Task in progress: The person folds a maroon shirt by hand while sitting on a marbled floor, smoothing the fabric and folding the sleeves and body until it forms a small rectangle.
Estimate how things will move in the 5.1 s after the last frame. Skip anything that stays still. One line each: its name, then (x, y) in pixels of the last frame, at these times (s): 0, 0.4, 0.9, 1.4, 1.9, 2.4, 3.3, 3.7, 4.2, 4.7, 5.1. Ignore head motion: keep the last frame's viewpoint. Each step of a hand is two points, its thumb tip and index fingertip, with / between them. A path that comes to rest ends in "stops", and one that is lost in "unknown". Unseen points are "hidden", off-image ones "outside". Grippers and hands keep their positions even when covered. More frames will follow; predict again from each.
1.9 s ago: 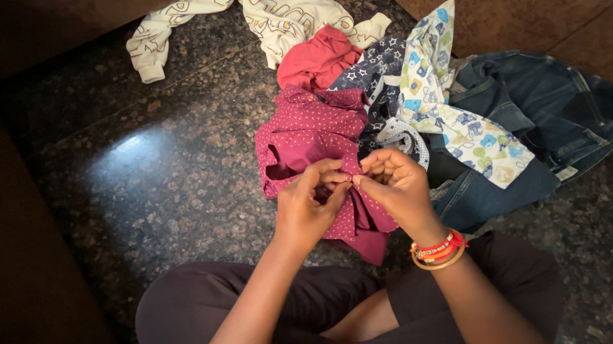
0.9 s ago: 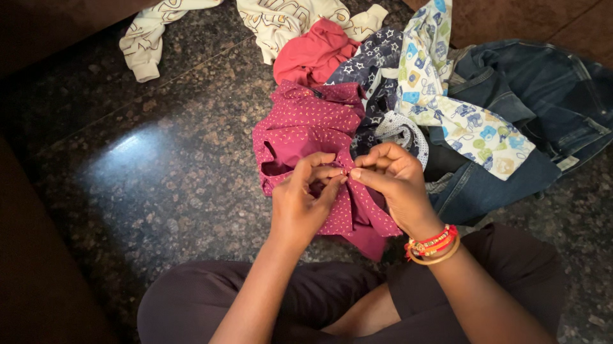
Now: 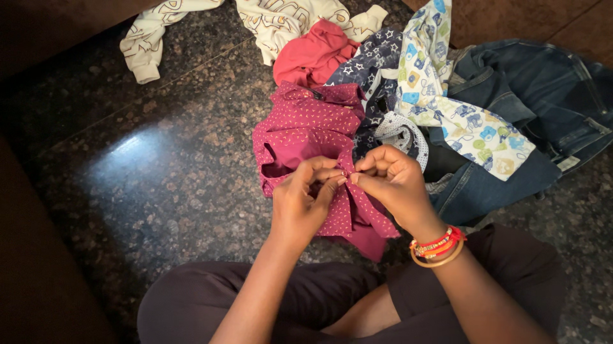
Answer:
left hand: (336, 180)/(329, 161) (333, 179)/(330, 158) (331, 178)/(332, 166) (328, 179)/(332, 170) (325, 183)/(334, 168) (333, 182)/(331, 173) (326, 181)/(328, 171) (326, 172)/(334, 168) (329, 176)/(331, 167) (331, 172)/(332, 172) (324, 169)/(329, 165)
right hand: (357, 178)/(363, 168) (355, 179)/(360, 171) (352, 177)/(350, 155) (351, 179)/(353, 164) (356, 177)/(355, 167) (349, 181)/(355, 168) (339, 191)/(335, 180) (340, 176)/(347, 167) (345, 179)/(344, 171) (338, 185)/(340, 180) (337, 184)/(339, 179)

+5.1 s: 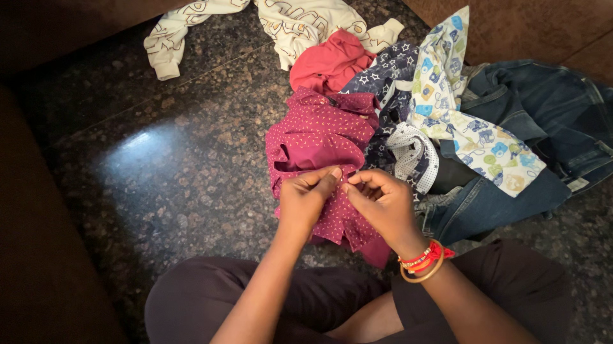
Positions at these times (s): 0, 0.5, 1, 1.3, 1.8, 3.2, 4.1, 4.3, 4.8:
maroon dotted shirt: (322, 155) (325, 164) (324, 164) (325, 166) (326, 162) (328, 163) (324, 155) (319, 159) (297, 154)
left hand: (335, 174)/(341, 170) (339, 178)/(326, 154) (337, 179)/(317, 156) (335, 189)/(318, 157) (334, 190)/(319, 165) (342, 189)/(323, 155) (329, 179)/(300, 148) (335, 183)/(300, 161) (299, 162)/(283, 171)
right hand: (347, 190)/(349, 184) (348, 193)/(349, 184) (348, 190)/(348, 179) (347, 198)/(345, 186) (346, 201)/(345, 187) (361, 182)/(352, 181) (340, 196)/(339, 178) (343, 181)/(339, 171) (320, 188)/(312, 161)

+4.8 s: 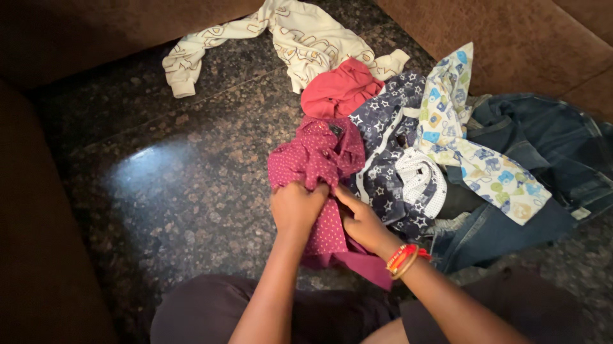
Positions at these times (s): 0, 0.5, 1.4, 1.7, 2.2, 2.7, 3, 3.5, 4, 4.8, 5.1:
maroon dotted shirt: (321, 177) (307, 174) (307, 157) (304, 155) (300, 157) (317, 177) (304, 178) (329, 193) (308, 185) (308, 197) (305, 195)
coral red garment: (340, 90) (340, 90) (455, 96) (434, 103) (490, 113) stops
cream printed sweatshirt: (311, 41) (311, 41) (311, 41) (311, 41) (341, 43) (447, 114) (446, 101) stops
left hand: (323, 185)/(306, 192) (290, 151)/(253, 149) (315, 170)/(291, 138) (312, 173)/(290, 140) (298, 169)/(290, 140) (264, 165)/(286, 152) (286, 164)/(297, 167) (317, 209)/(317, 165) (352, 233)/(354, 218) (362, 232)/(384, 187) (355, 234)/(356, 203)
right hand: (340, 211)/(335, 184) (324, 117)/(327, 100) (416, 114)/(418, 114) (413, 73)/(422, 51) (362, 83)/(359, 73) (460, 119)/(465, 111) (447, 188)/(447, 197) outside/(457, 341) (414, 244)/(427, 221) (404, 196)/(399, 191) (371, 255)/(367, 226)

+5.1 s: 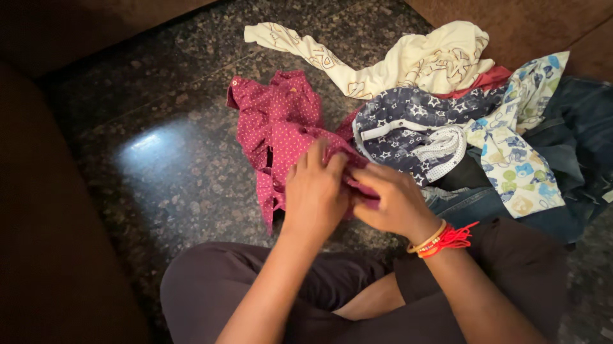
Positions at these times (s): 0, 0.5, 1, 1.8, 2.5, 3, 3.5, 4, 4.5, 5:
maroon dotted shirt: (292, 148) (305, 143) (315, 188) (321, 163) (347, 159) (324, 123) outside (267, 119) (239, 121) (252, 122)
left hand: (341, 183)/(341, 153) (339, 175)/(327, 169) (21, 220)/(20, 233) (254, 129)/(247, 142) (285, 145)/(277, 162) (241, 3)/(263, 6) outside (137, 161)/(137, 161) (76, 168)/(80, 168) (150, 151)/(125, 164)
right hand: (357, 202)/(353, 174) (401, 177)/(396, 146) (555, 137)/(579, 114) (342, 88)/(332, 62) (427, 109)/(433, 111) (447, 23)/(429, 21) unknown

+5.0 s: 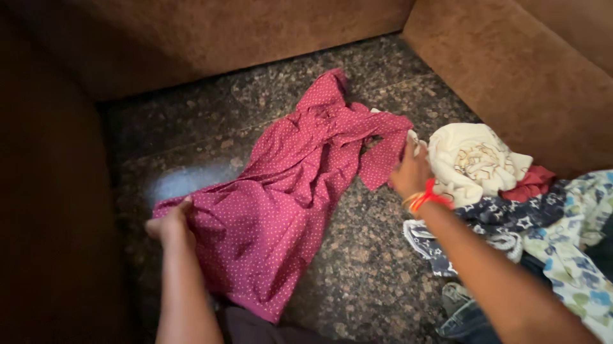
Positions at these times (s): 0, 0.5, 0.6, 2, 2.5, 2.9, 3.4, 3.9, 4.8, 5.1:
maroon dotted shirt: (287, 186) (286, 182) (292, 185) (282, 181) (292, 191) (295, 190) (305, 195) (291, 204) (290, 198) (280, 197)
left hand: (183, 204)/(155, 213) (161, 186)/(156, 185) (169, 175)/(163, 172) (119, 187)/(112, 188) (246, 252)/(228, 198) (200, 223)/(203, 181) (235, 279)/(219, 269) (182, 325)/(184, 321) (136, 270)/(154, 270) (248, 327)/(227, 290)
right hand: (394, 165)/(406, 134) (402, 174)/(398, 160) (416, 194)/(420, 187) (353, 52)/(358, 34) (402, 180)/(408, 165) (429, 221)/(455, 226) (461, 191)/(458, 191) (502, 222)/(501, 225) (519, 145)/(512, 143) unknown

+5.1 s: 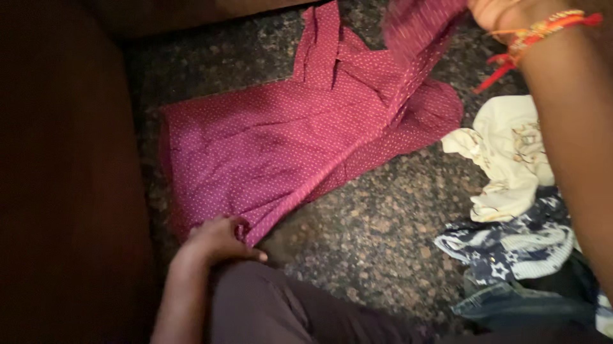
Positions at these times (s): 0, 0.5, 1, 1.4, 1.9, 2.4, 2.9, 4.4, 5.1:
maroon dotted shirt: (302, 139) (305, 121) (325, 136) (340, 158) (342, 161) (342, 153) (338, 159) (339, 167) (336, 155)
left hand: (260, 257)/(242, 224) (192, 159)/(189, 152) (203, 206)/(187, 196) (189, 194)/(179, 187) (199, 181)/(194, 188) (218, 192)/(183, 166) (174, 191)/(167, 187) (295, 149)/(281, 148) (325, 177)/(311, 173)

